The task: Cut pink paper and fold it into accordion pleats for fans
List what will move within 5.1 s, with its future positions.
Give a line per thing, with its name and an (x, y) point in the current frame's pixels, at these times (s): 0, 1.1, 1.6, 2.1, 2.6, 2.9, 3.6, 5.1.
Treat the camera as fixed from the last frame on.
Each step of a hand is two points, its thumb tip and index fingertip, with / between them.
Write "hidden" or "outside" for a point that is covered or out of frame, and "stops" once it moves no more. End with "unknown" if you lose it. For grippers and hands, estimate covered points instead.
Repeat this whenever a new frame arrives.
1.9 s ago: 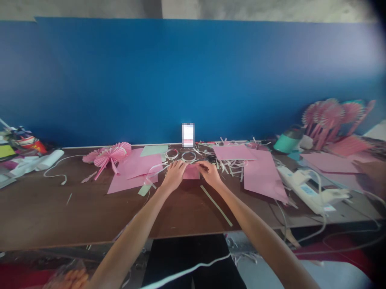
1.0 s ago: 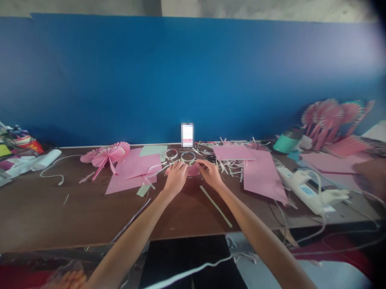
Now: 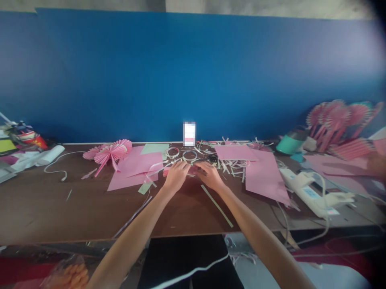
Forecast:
accordion-pleated pink paper: (190, 170) (192, 170) (193, 165) (195, 163) (195, 169) (195, 175) (194, 177) (201, 171)
left hand: (186, 169)/(190, 169) (185, 168)/(188, 169) (181, 165)/(184, 165) (178, 165)/(187, 159) (180, 165)/(188, 160) (192, 171)/(195, 163) (194, 172)/(189, 170) (191, 177)/(193, 171)
right hand: (197, 172)/(194, 165) (203, 167)/(199, 168) (209, 164)/(202, 163) (208, 163)/(203, 161) (208, 162)/(207, 162) (201, 166)/(200, 166) (198, 170)/(195, 163) (213, 158)/(212, 159)

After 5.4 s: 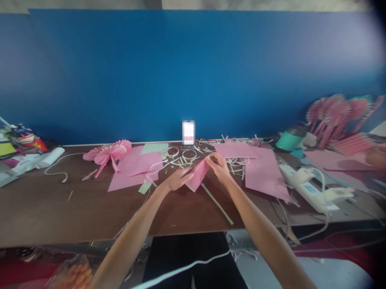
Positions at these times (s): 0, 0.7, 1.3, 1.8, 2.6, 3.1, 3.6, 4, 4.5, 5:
accordion-pleated pink paper: (198, 174) (191, 178) (191, 182) (199, 171) (192, 173) (191, 172) (193, 171) (191, 169) (191, 172) (190, 175)
left hand: (192, 174)/(195, 169) (194, 169)/(195, 172) (194, 169)/(194, 176) (191, 172)/(191, 177) (187, 174)/(193, 173) (182, 177)/(189, 173) (186, 171)/(189, 169) (188, 171)/(184, 171) (186, 173)/(190, 169) (181, 178)/(190, 171)
right hand: (208, 159)/(208, 160) (199, 166)/(195, 165) (198, 164)/(196, 167) (210, 156)/(211, 163) (203, 163)/(199, 163) (202, 166)/(197, 164) (205, 167)/(198, 166) (201, 166)/(197, 165) (198, 167)/(196, 168) (199, 172)/(193, 170)

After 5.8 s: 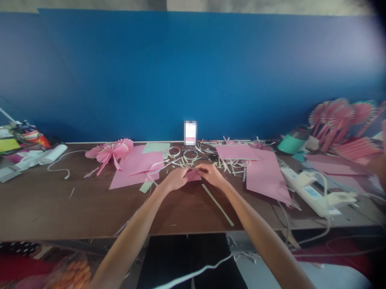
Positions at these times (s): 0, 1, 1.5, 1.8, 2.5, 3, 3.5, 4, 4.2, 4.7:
left hand: (186, 176)/(190, 172) (190, 174)/(189, 173) (189, 171)/(190, 171) (190, 171)/(192, 170) (192, 171)/(194, 170) (189, 172)/(192, 172) (184, 170)/(188, 170) (185, 170)/(187, 171) (183, 169)/(185, 172) (179, 168)/(188, 165)
right hand: (199, 171)/(194, 170) (196, 171)/(194, 168) (200, 168)/(196, 167) (200, 168)/(195, 167) (200, 170)/(193, 168) (200, 171)/(197, 172) (202, 169)/(201, 170) (201, 169)/(201, 170) (202, 168)/(199, 169) (204, 166)/(204, 169)

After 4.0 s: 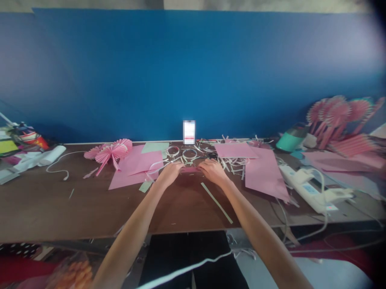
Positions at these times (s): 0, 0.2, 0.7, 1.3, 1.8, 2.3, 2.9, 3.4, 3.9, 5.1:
accordion-pleated pink paper: (190, 169) (191, 169) (193, 170) (192, 172) (191, 173) (191, 172) (189, 173) (184, 182) (186, 182) (195, 178)
left hand: (184, 169)/(186, 170) (182, 169)/(184, 171) (178, 168)/(187, 164) (194, 175)/(191, 171) (193, 176)/(190, 171) (193, 176)/(191, 171) (194, 176)/(189, 177) (197, 180)/(197, 177) (197, 174)/(201, 178) (199, 178)/(201, 183)
right hand: (200, 168)/(200, 169) (201, 167)/(198, 168) (203, 165)/(202, 167) (197, 168)/(195, 167) (195, 172)/(192, 169) (195, 173)/(192, 169) (195, 174)/(191, 169) (196, 170)/(193, 168) (198, 168)/(195, 168) (204, 164)/(202, 166)

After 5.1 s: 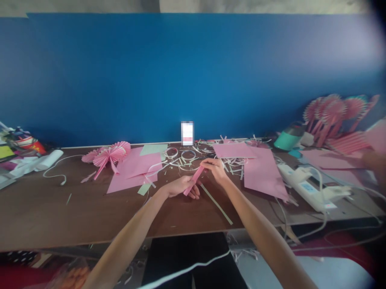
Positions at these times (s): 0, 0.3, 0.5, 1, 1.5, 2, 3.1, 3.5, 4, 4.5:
accordion-pleated pink paper: (194, 180) (194, 176) (195, 175) (192, 180) (184, 171) (148, 158) (129, 169) stops
pink sheet with green edges: (233, 151) (233, 151) (233, 151) (233, 151) (233, 151) (233, 151) (232, 150) (203, 153) (197, 153) (202, 152)
left hand: (197, 180)/(200, 184) (194, 187)/(200, 181) (193, 188)/(200, 178) (193, 174)/(199, 178) (187, 168)/(189, 170) (151, 157)/(152, 159) (139, 161)/(138, 154) (188, 159)/(189, 159) (189, 163)/(189, 159) (173, 166)/(175, 160)
right hand: (202, 165)/(201, 167) (204, 162)/(203, 164) (204, 162)/(203, 164) (201, 164)/(199, 165) (215, 157)/(207, 161) (203, 167)/(200, 168) (222, 165)/(220, 159) (204, 170)/(199, 165) (201, 172)/(197, 170) (210, 164)/(205, 159)

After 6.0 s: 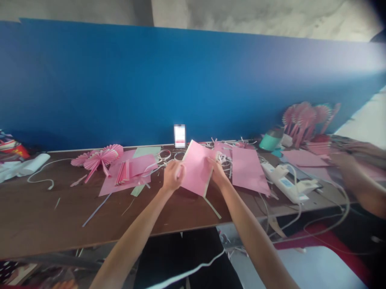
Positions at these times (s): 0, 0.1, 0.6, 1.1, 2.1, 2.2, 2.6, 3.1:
pink sheet with green edges: (197, 169) (196, 171) (190, 183) (186, 186) (184, 187) (183, 187) (183, 195) (188, 199)
left hand: (187, 171)/(188, 164) (177, 162)/(178, 158) (180, 165)/(178, 171) (178, 166)/(177, 159) (177, 164)/(178, 163) (177, 165)/(179, 162) (187, 169)/(189, 168) (188, 173)/(189, 175)

